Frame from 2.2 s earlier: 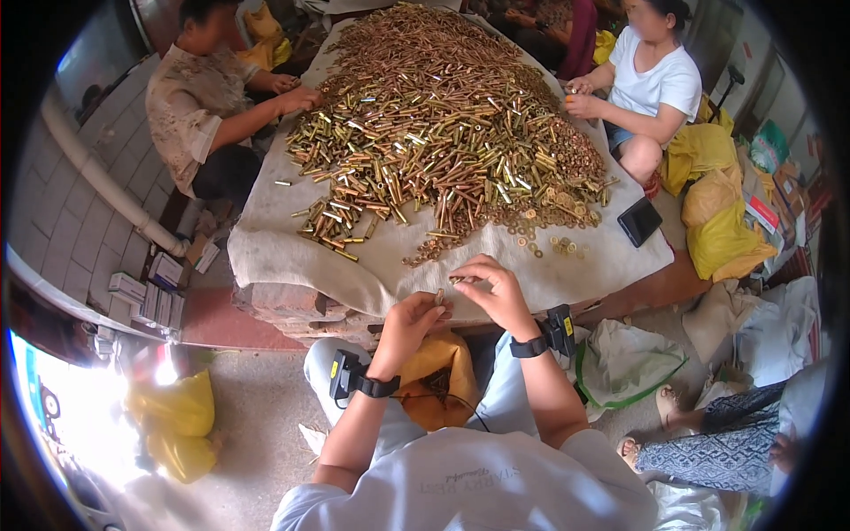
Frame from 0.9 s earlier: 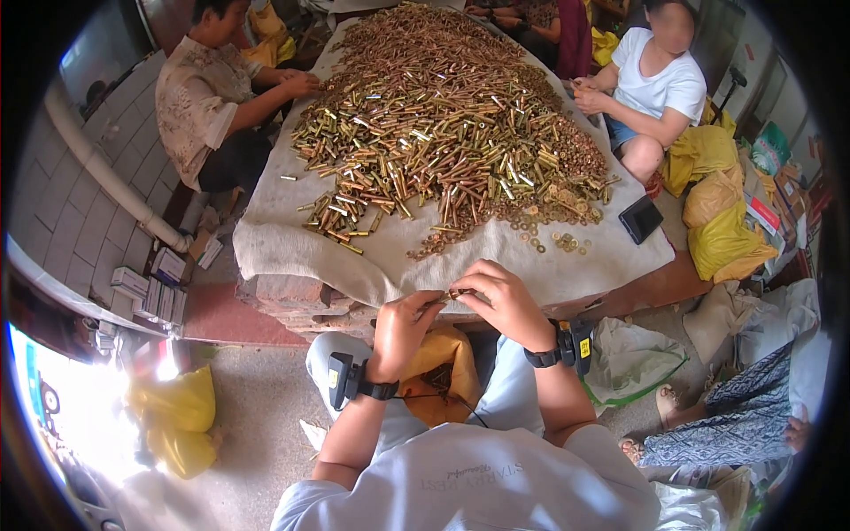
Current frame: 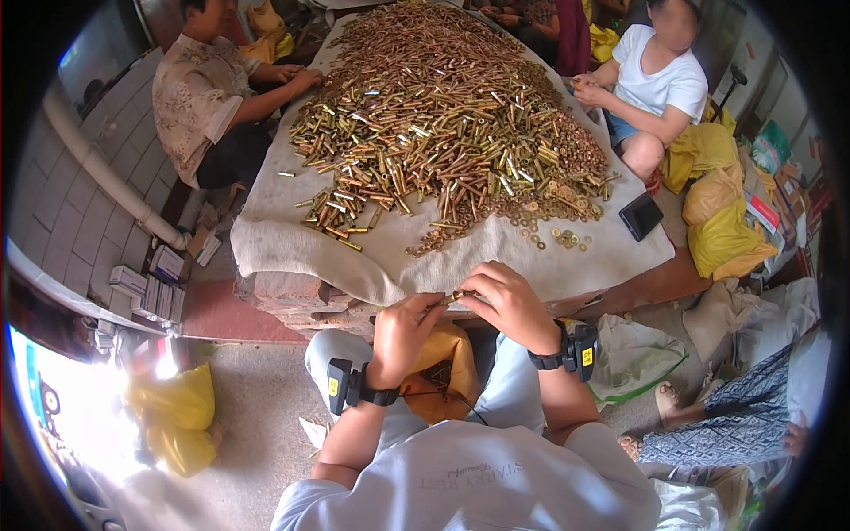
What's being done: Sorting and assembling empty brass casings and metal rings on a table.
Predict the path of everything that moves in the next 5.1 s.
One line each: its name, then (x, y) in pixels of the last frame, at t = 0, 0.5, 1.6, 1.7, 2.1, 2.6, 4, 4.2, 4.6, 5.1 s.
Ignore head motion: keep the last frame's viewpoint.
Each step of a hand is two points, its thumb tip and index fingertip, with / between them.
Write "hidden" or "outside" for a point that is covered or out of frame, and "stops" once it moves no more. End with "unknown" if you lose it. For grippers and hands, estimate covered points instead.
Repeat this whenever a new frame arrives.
brass sleeve bolt: (448, 299) (452, 300) (414, 274) (415, 276) (436, 324) hidden hidden hidden hidden hidden
brass sleeve bolt: hidden hidden hidden hidden hidden hidden (426, 270) (425, 283) (430, 289) (427, 290)
small metal rings: (458, 293) (459, 292) (417, 269) (417, 271) hidden hidden hidden hidden hidden hidden
left hand: (441, 307)/(437, 298) (450, 309)/(446, 301) (419, 291)/(413, 285) (414, 289)/(408, 283) (441, 328)/(432, 318) (380, 220)/(367, 212) (428, 282)/(424, 273) (430, 292)/(426, 280) (434, 300)/(433, 290) (432, 301)/(430, 293)
right hand: (466, 298)/(468, 289) (465, 298)/(464, 289) (464, 298)/(445, 287) (465, 300)/(446, 292) (449, 315)/(451, 315) (436, 339)/(438, 336) (441, 293)/(446, 278) (445, 294)/(450, 280) (465, 236)/(472, 230) (521, 220)/(525, 214)

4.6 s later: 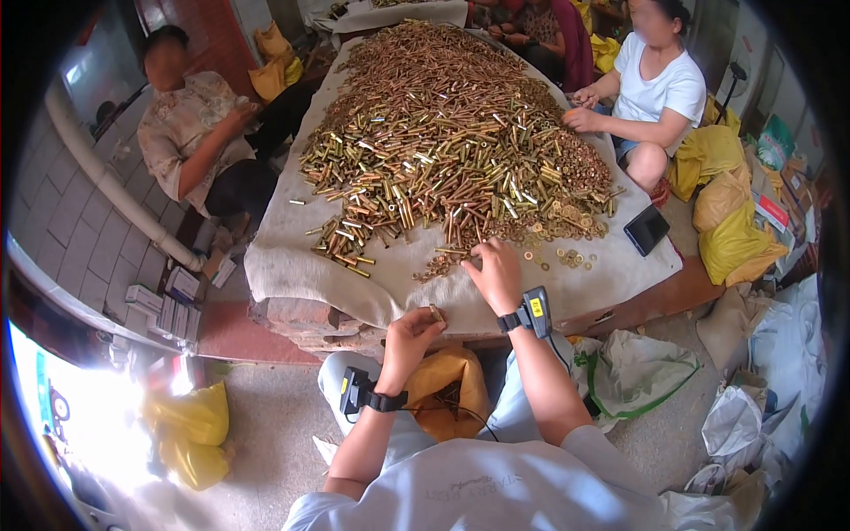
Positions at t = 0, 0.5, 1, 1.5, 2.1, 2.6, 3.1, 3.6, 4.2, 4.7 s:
brass sleeve bolt: (436, 313) (433, 315) (439, 318) (447, 313) (453, 320) (457, 319) (460, 319) (452, 309) (458, 306) (463, 309)
small metal rings: hidden (531, 243) (527, 250) (528, 249) (462, 313) (464, 312) (470, 311) (454, 304) (461, 301) (466, 306)
left hand: (440, 324)/(439, 314) (438, 325)/(436, 317) (441, 328)/(437, 317) (448, 325)/(443, 313) (452, 330)/(449, 318) (456, 331)/(453, 321) (463, 331)/(461, 323) (456, 323)/(451, 316) stops
right hand: (470, 260)/(476, 254) (525, 242)/(529, 235) (520, 251)/(522, 243) (517, 251)/(520, 245) (465, 320)/(459, 309) (463, 321)/(460, 306) (463, 319)/(459, 299) (479, 317)/(466, 302) (477, 317)/(472, 298) (485, 308)/(477, 293)

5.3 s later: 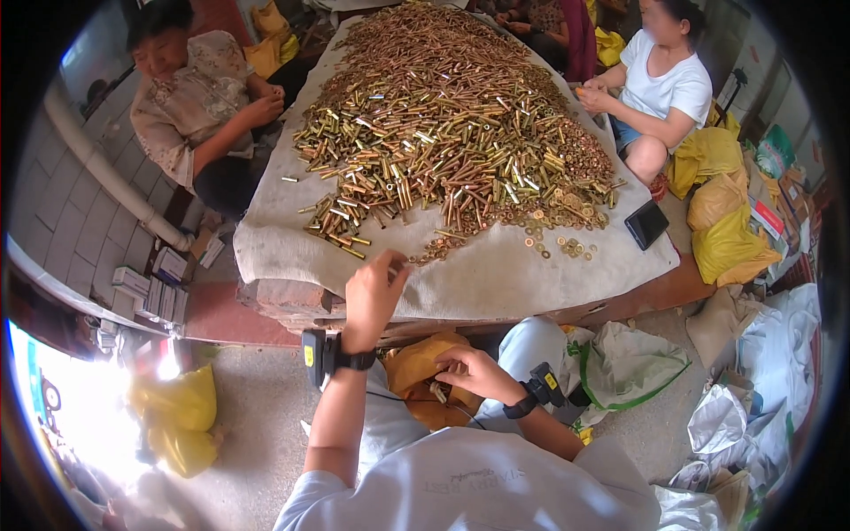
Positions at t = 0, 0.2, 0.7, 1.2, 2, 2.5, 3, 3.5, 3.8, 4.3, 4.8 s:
brass sleeve bolt: hidden hidden hidden (479, 233) (481, 269) (443, 289) (438, 305) (440, 306) (448, 308) (449, 305) (456, 301)
small metal rings: hidden hidden hidden hidden hidden hidden hidden (533, 235) (534, 245) (533, 243) (465, 295)
left hand: (410, 273)/(401, 263) (387, 225)/(388, 215) (385, 212)/(388, 210) (431, 241)/(425, 238) (456, 284)/(455, 274) (442, 288)/(453, 288) (448, 313)/(456, 312) (448, 314)/(456, 314) (455, 317)/(464, 313) (455, 313)/(464, 308) (460, 312)/(461, 304)
right hand: (440, 376)/(437, 364) (449, 343)/(447, 336) (459, 237)/(457, 229) (478, 235)/(481, 217) (480, 273)/(484, 248) (457, 303)/(454, 282) (479, 235)/(487, 231) (524, 234)/(528, 221) (527, 250)/(527, 237) (529, 245)/(531, 237) (468, 301)/(463, 289)

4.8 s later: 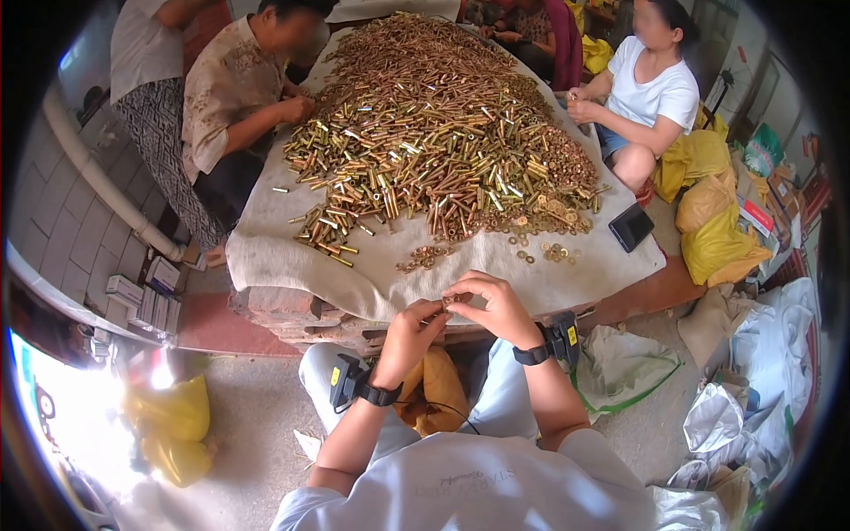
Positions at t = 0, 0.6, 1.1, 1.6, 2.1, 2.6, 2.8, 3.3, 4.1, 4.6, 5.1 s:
brass sleeve bolt: (442, 307) (448, 307) (449, 311) (452, 315) (449, 306) (445, 305) (446, 308) (444, 304) (428, 296) (426, 309) (421, 363)
small metal rings: (450, 300) (455, 303) (452, 304) (452, 305) (453, 300) (448, 302) (449, 306) (446, 301) (429, 294) (429, 307) hidden
left hand: (447, 317)/(447, 310) (446, 319)/(446, 306) (448, 320)/(451, 314) (454, 329)/(460, 326) (451, 324)/(454, 317) (444, 318)/(445, 313) (446, 322)/(445, 313) (441, 320)/(441, 311) (426, 310)/(426, 302) (427, 324)/(424, 314) (417, 374)/(414, 363)
right hand: (453, 306)/(448, 294) (452, 309)/(452, 298) (453, 307)/(449, 302) (457, 310)/(449, 303) (446, 311)/(445, 300) (455, 304)/(446, 297) (453, 303)/(443, 297) (455, 302)/(435, 296) (454, 309)/(438, 290) (450, 307)/(436, 295) (430, 363)/(428, 357)

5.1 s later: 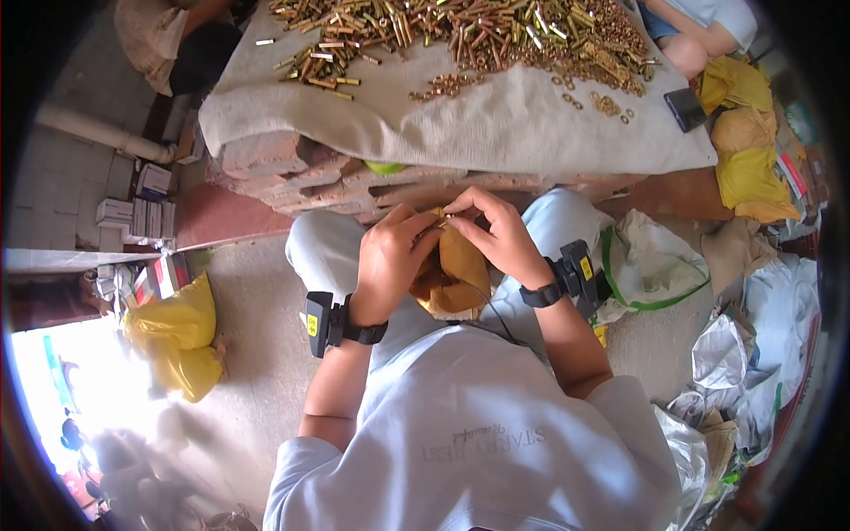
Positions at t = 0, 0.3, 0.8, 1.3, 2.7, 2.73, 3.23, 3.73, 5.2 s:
brass sleeve bolt: (442, 219) (433, 260) hidden hidden hidden hidden hidden hidden hidden
copper-colored bolt: hidden hidden hidden hidden hidden hidden (501, 72) (522, 82) (515, 81)
orange woven sack: (449, 272) (449, 272) (416, 263) (443, 257) (458, 233) stops
left hand: (437, 233)/(434, 219) (409, 253)/(405, 247) (385, 276)/(380, 274) (407, 267)/(402, 256) (417, 95)/(414, 85) (424, 91)/(421, 79) (454, 62)/(449, 45) (401, 87)/(395, 86) (316, 47)/(316, 52)
right hand: (455, 219)/(452, 211) (445, 250)/(448, 246) (425, 288)/(420, 274) (494, 257)/(493, 250) (494, 77)/(499, 73) (491, 75)/(497, 70) (509, 77)/(511, 74) (526, 70)/(521, 65) (529, 78)/(522, 71)

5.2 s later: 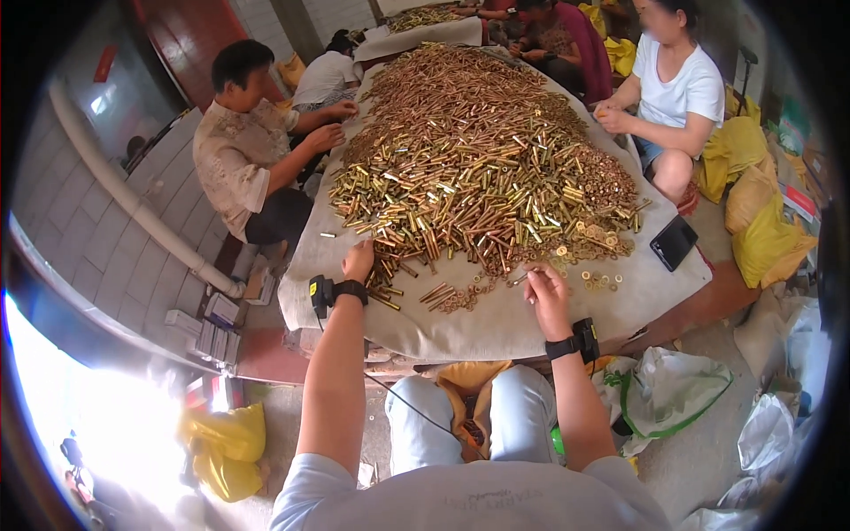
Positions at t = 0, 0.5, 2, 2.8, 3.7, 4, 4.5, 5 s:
copper-colored bolt: (519, 279) (520, 280) (533, 279) (538, 272) (498, 267) (495, 295) (474, 322) (473, 339)
brass tube casing: hidden hidden hidden hidden (483, 270) (475, 293) (472, 318) (473, 340)
left hand: (370, 238)/(370, 240) (509, 233)/(510, 219) (514, 252)/(517, 234) (445, 260)/(439, 238) (478, 280)/(480, 259) (477, 298)/(473, 280) (473, 314)/(478, 299) (476, 354)/(481, 334)
right hand: (530, 274)/(524, 269) (525, 280)/(519, 274) (531, 280)/(522, 276) (533, 271)/(527, 267) (503, 274)/(502, 265) (502, 299)/(497, 292) (478, 336)/(478, 310) (487, 349)/(495, 332)

